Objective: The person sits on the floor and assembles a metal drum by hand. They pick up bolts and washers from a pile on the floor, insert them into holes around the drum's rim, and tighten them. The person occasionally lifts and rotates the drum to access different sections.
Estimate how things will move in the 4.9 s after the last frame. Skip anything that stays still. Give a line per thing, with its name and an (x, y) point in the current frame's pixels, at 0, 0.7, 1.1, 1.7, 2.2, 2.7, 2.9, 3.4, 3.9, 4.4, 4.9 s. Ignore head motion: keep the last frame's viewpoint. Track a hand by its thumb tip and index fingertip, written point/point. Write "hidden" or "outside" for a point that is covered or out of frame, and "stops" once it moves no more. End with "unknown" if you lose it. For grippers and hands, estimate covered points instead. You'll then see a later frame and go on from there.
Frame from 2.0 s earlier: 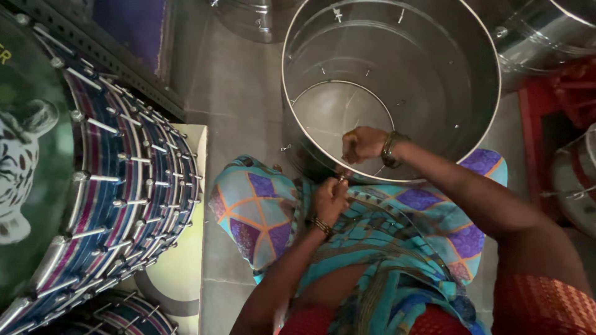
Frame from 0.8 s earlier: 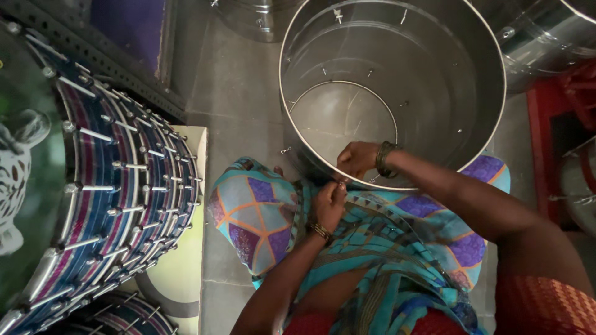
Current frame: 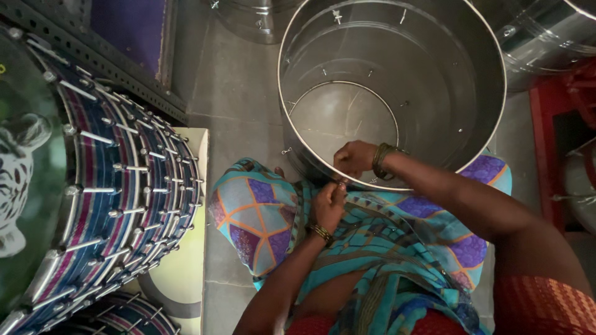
right hand: (336, 170)/(339, 175) (330, 163)/(341, 179) (329, 147)/(338, 160) (328, 148)/(336, 159) (328, 144)/(333, 157) (328, 144)/(331, 158) (328, 146)/(332, 160) (329, 146)/(333, 162) (329, 157)/(336, 175) (338, 177)/(341, 179) (341, 180)/(340, 180)

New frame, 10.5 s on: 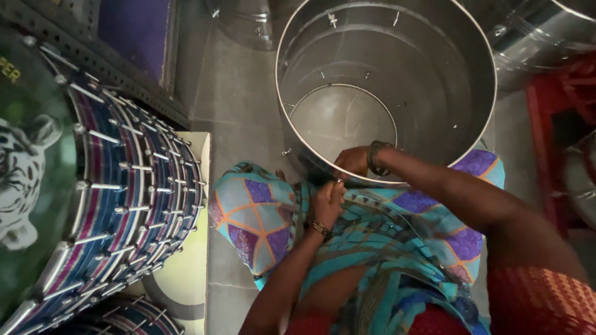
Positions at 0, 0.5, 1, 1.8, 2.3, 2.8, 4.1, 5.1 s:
large steel drum shell: (375, 98) (375, 98) (375, 98) (382, 89) (370, 79) (363, 79) (404, 67) (414, 63)
steel eye bolt: (339, 181) (338, 180) (335, 178) (402, 158) stops
left hand: (340, 183)/(343, 193) (339, 182)/(343, 190) (339, 181)/(342, 191) (312, 131)/(307, 116) (328, 139)/(316, 139) (386, 163)/(384, 152) (397, 166)/(379, 158) (387, 180)/(378, 170)
right hand: (343, 182)/(338, 179) (343, 181)/(337, 177) (339, 179)/(340, 177) (372, 180)/(380, 168) (395, 145)/(396, 153) (442, 80)/(439, 98) (430, 221)/(428, 219) (425, 195)/(426, 197)

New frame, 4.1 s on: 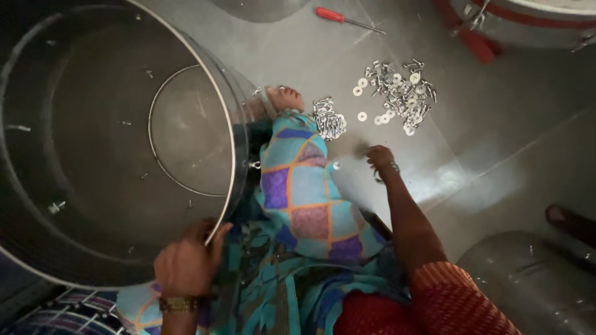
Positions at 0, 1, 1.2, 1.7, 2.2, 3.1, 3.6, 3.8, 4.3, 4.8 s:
large steel drum shell: (126, 147) (137, 122) (135, 124) (138, 131) (137, 135) (138, 124) (138, 126) (140, 124) (136, 128) (125, 185)
large flat metal washer: (362, 116) (362, 116) (362, 116) (362, 116) (362, 116) (370, 128) hidden hidden hidden (342, 144)
left hand: (227, 227)/(212, 226) (240, 234)/(226, 230) (240, 234)/(223, 227) (233, 244)/(221, 230) (235, 247)/(225, 241) (242, 222)/(227, 219) (241, 227)/(226, 227) (241, 225)/(227, 230) (243, 216)/(225, 216) (240, 233)/(211, 214)
right hand: (365, 149)/(363, 146) (346, 123)/(349, 122) (363, 121)/(362, 121) (370, 114)/(377, 110) (375, 113)/(377, 114) (370, 120)/(368, 118) (351, 136)/(358, 131) (348, 132)/(358, 129) (352, 127)/(350, 128) (351, 143)/(332, 120)

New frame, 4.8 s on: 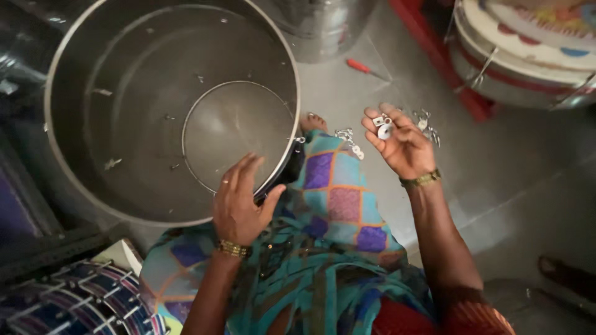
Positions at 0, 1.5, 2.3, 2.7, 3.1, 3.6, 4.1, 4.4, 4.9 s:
large steel drum shell: (182, 112) (165, 147) stops
steel eye bolt: (385, 119) (284, 192) (280, 197) (276, 201) (279, 191) (281, 178) (271, 162) (272, 157) (269, 163)
large flat metal washer: (385, 132) (262, 213) (254, 218) hidden hidden hidden hidden (250, 201) (255, 195)
small square metal nut: (378, 121) (262, 205) hidden hidden hidden hidden hidden hidden hidden
left hand: (280, 185)/(258, 159) (263, 209)/(263, 187) (265, 215)/(253, 192) (265, 213)/(257, 191) (270, 220)/(260, 199) (250, 224)/(237, 203) (246, 207)/(239, 189) (254, 200)/(262, 189) (258, 194)/(264, 187)
right hand: (397, 131)/(382, 107) (294, 188)/(292, 184) (289, 197)/(291, 192) (285, 199)/(289, 195) (287, 198)/(288, 196) (289, 183)/(288, 180) (282, 170)/(282, 168) (279, 160)/(278, 158) (279, 168)/(273, 164)

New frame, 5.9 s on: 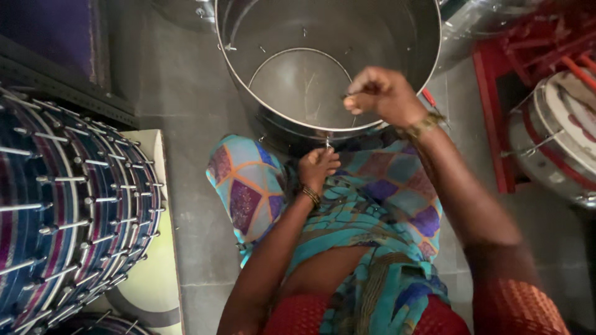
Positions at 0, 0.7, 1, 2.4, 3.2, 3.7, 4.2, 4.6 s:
right hand: (352, 101)/(353, 94) (333, 132)/(321, 133) (328, 132)/(321, 132) (324, 138)/(324, 139) (329, 138)/(330, 138) (305, 120)/(323, 134) (306, 119)/(317, 126) (306, 119)/(321, 129)

